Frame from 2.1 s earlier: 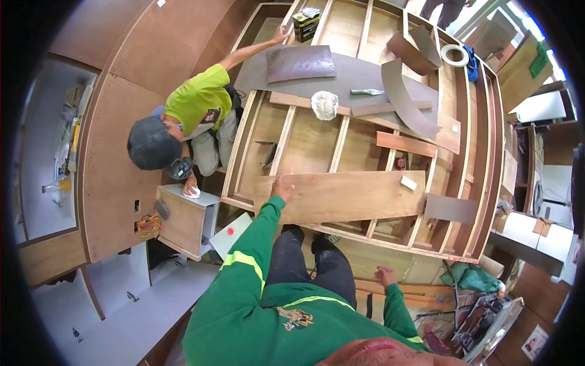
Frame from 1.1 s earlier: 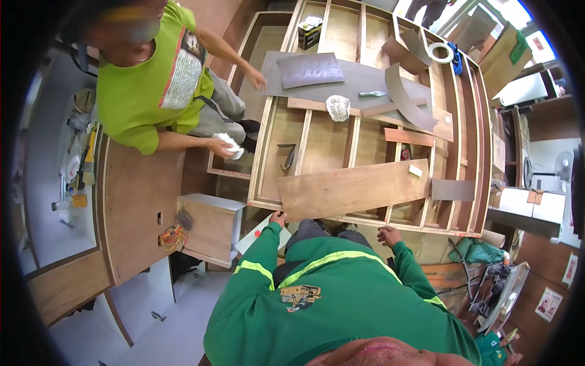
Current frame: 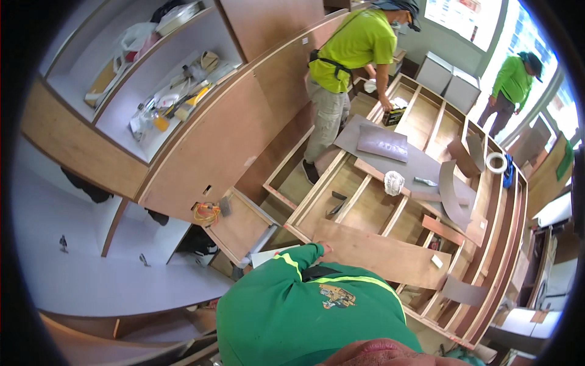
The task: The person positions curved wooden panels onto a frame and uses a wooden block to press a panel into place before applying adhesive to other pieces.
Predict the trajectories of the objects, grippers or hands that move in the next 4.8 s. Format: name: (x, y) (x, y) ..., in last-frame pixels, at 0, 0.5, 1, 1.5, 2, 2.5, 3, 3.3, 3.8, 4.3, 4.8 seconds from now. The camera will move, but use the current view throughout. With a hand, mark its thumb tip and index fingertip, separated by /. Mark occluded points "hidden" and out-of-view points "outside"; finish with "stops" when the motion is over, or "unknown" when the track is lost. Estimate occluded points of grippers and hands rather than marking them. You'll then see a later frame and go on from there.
black and yellow adhesive can: (394, 114) (394, 114) (394, 114) (394, 114) (394, 114) (394, 114) (394, 114) (354, 192) (348, 191) stops
gray-green square glue spreader: (399, 102) (399, 102) (399, 102) (399, 102) (399, 102) (399, 102) (399, 102) (358, 187) (350, 185) (345, 182) (349, 177)
left hand: (333, 250)/(330, 252) (327, 261)/(324, 262) (331, 257)/(326, 261) (333, 251)/(327, 249) (351, 226)/(339, 209) (344, 196)/(328, 175) (347, 205)/(353, 174) (354, 199)/(365, 169) (349, 200)/(361, 168) (346, 191)/(351, 171) (353, 192)/(359, 173)
right hand: (386, 295)/(382, 299) (389, 294)/(385, 297) (391, 299)/(389, 300) (390, 310)/(388, 308) (377, 329)/(375, 329) (366, 342)/(363, 341) (358, 348)/(355, 346) (356, 334)/(353, 333) (350, 340)/(348, 338) (350, 339)/(347, 337) (326, 345)/(325, 342)

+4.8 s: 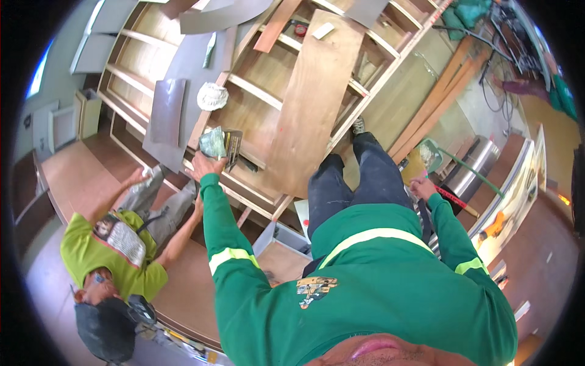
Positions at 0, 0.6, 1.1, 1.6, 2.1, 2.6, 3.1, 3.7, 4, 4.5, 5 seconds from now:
black and yellow adhesive can: (226, 148) (288, 114) (408, 72) (431, 38) (405, 30) (395, 32) (384, 32) (390, 34) (394, 28) stops
gray-green square glue spreader: (213, 143) (267, 113) (387, 66) (418, 27) (397, 17) (390, 17) (381, 13) (392, 16) (399, 22) (399, 22) (408, 17)
left hand: (225, 160)/(201, 153) (273, 135)/(255, 109) (382, 79)/(378, 53) (408, 37)/(404, 16) (391, 30)/(383, 11) (382, 30)/(373, 10) (373, 27)/(362, 6) (378, 28)/(364, 8) (397, 15)/outside (384, 14)/(378, 16) (406, 14)/(402, 13)
right hand: (413, 184)/(409, 182) (407, 170)/(403, 172) (415, 170)/(410, 170) (399, 203)/(393, 202) (387, 186)/(381, 185) (398, 148)/(396, 147) (402, 132)/(402, 132) (407, 127)/(410, 129) (410, 137)/(413, 140) (399, 42)/(405, 40) (402, 79)/(410, 80)

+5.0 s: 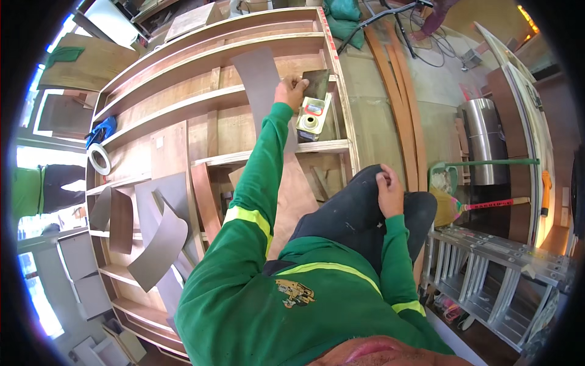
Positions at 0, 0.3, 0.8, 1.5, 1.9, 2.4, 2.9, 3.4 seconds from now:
gray-green square glue spreader: (315, 84) (371, 137) (441, 232) (432, 207) (423, 230) (426, 262) (424, 264) (436, 244)
gray-brown laminate strip: (261, 84) (261, 84) (261, 84) (269, 94) (263, 91) (268, 94) hidden hidden
left hand: (310, 84)/(305, 87) (385, 155)/(394, 151) (266, 116)/(238, 116) (281, 134)/(265, 129) (253, 117)/(255, 123) (261, 96)/(254, 88) (414, 266)/(412, 261) (426, 243)/(422, 240)
right hand: (377, 174)/(383, 162) (396, 175)/(418, 149) (444, 239)/(449, 231) (436, 215)/(435, 207) (431, 243)/(436, 234) (431, 274)/(434, 269) (419, 275)/(419, 273) (417, 268)/(417, 261)

